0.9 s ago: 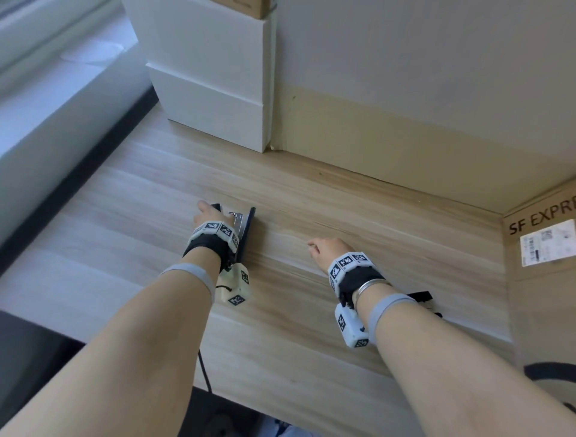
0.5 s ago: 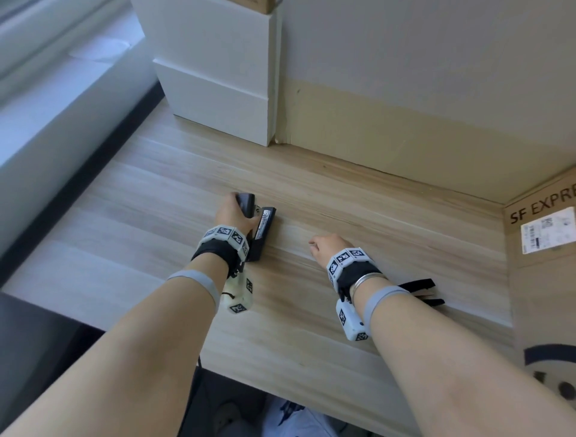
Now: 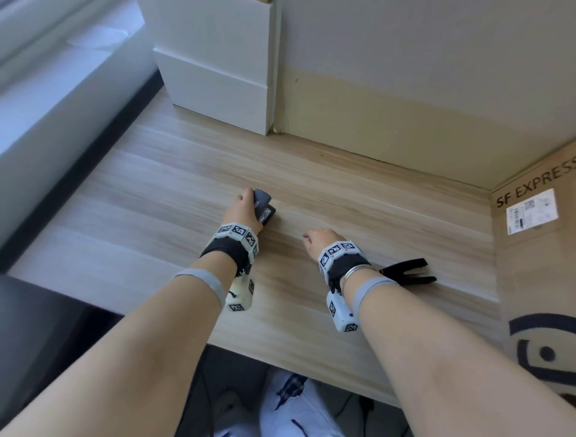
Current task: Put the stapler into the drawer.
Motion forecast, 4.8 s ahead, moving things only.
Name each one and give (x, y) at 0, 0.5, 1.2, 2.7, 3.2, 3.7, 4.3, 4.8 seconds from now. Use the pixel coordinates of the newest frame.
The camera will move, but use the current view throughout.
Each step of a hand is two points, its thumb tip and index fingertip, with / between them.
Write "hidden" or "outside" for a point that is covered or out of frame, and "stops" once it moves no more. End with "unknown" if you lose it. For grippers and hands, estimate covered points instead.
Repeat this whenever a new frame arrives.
gray and black stapler: (261, 209) (165, 249) (87, 357) (105, 362) hidden hidden hidden hidden
slim black stapler: (407, 273) (407, 273) (407, 273) (407, 273) (407, 273) (400, 267) (403, 260) (309, 238)
left hand: (257, 223)/(251, 200) (154, 273)/(141, 247) (73, 388)/(62, 367) (92, 361)/(83, 346) (137, 286)/(149, 273) (254, 251)/(271, 247) (268, 246)/(280, 244) (299, 236)/(291, 229)
right hand: (306, 236)/(305, 234) (232, 264)/(235, 256) (178, 297)/(185, 267) (180, 298)/(183, 267) (251, 284)/(249, 273) (398, 273)/(413, 267) (385, 269)/(421, 248) (309, 256)/(323, 228)

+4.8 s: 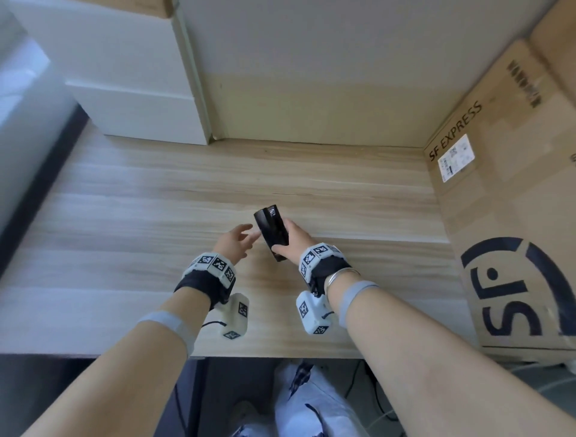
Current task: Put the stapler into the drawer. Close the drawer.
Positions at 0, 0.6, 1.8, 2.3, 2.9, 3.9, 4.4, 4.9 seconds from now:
slim black stapler: (272, 232) (150, 311) (163, 396) (166, 394) (160, 409) hidden hidden hidden
dark drawer with wooden front: (183, 401) (183, 401) (183, 401) (183, 401) outside (143, 367) (140, 346) (139, 350)
left hand: (259, 231)/(252, 227) (148, 311)/(133, 297) (160, 412)/(157, 402) (173, 408)/(158, 397) outside (129, 368)/(128, 392) (152, 353)/(149, 354) (149, 356)/(143, 361)
right hand: (273, 247)/(281, 218) (210, 275)/(214, 261) (207, 292)/(211, 263) (207, 293)/(210, 263) (211, 293)/(212, 263) stops

